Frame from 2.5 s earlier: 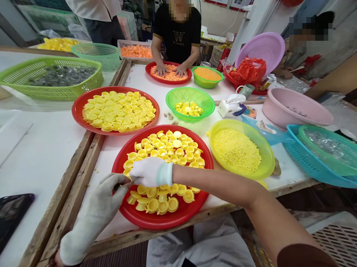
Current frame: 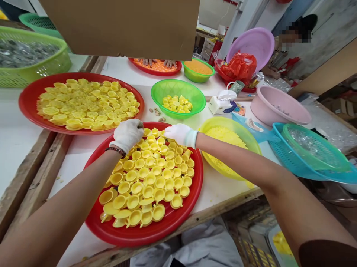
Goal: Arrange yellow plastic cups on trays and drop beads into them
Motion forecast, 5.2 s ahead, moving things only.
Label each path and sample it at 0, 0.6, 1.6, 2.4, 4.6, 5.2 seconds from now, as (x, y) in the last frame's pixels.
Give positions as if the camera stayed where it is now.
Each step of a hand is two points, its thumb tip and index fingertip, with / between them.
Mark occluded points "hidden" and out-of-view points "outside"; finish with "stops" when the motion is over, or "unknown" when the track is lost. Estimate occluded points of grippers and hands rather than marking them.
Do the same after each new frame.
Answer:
yellow plastic cup: hidden hidden hidden (160, 214) (137, 220) (123, 220)
left hand: (142, 128)/(143, 129) (172, 165)/(172, 166) (176, 202)/(180, 186) (146, 214)/(150, 207) (118, 215)/(119, 218) (102, 216)/(102, 206)
right hand: (172, 138)/(166, 138) (190, 146)/(189, 145) (184, 161)/(186, 158) (173, 216)/(173, 210) (144, 195)/(143, 194) (129, 225)/(133, 223)

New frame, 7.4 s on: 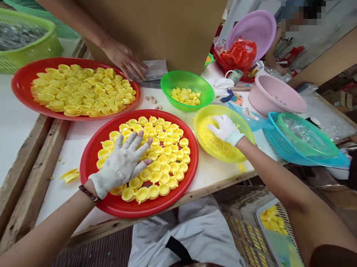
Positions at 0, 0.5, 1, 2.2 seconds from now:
handful of yellow beads: hidden (218, 125) (201, 147) (180, 116)
left hand: (148, 157)/(149, 139) (164, 183)/(173, 172) (160, 158)/(166, 144) (169, 100)/(179, 113)
right hand: (210, 127)/(213, 120) (212, 124)/(214, 127) (192, 131)/(195, 138) (180, 98)/(182, 110)

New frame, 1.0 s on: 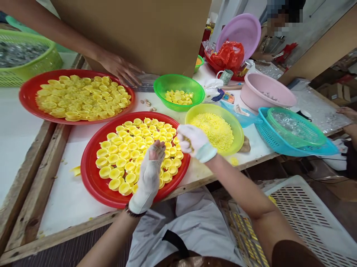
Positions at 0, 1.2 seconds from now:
handful of yellow beads: (187, 142) (170, 116)
left hand: (150, 153)/(157, 142) (158, 102)/(169, 114)
right hand: (177, 127)/(182, 134) (168, 99)/(171, 110)

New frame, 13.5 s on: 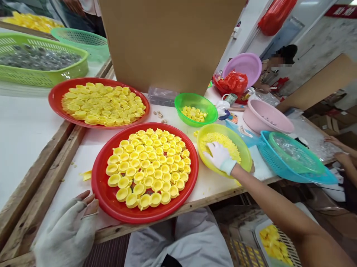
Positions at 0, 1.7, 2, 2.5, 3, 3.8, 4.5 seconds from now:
handful of yellow beads: hidden (179, 175) (167, 160) hidden hidden hidden hidden
handful of yellow beads: hidden hidden hidden hidden hidden (186, 173) (152, 188)
left hand: (94, 206)/(90, 195) (99, 202)/(92, 192) (98, 203)/(92, 193) (101, 201)/(93, 194) (102, 200)/(95, 191) (102, 201)/(97, 191) (99, 203)/(96, 194)
right hand: (207, 150)/(208, 146) (179, 160)/(178, 168) (166, 145)/(165, 152) (183, 168)/(176, 168) (205, 154)/(209, 158) (188, 156)/(184, 165) (149, 173)/(150, 182)

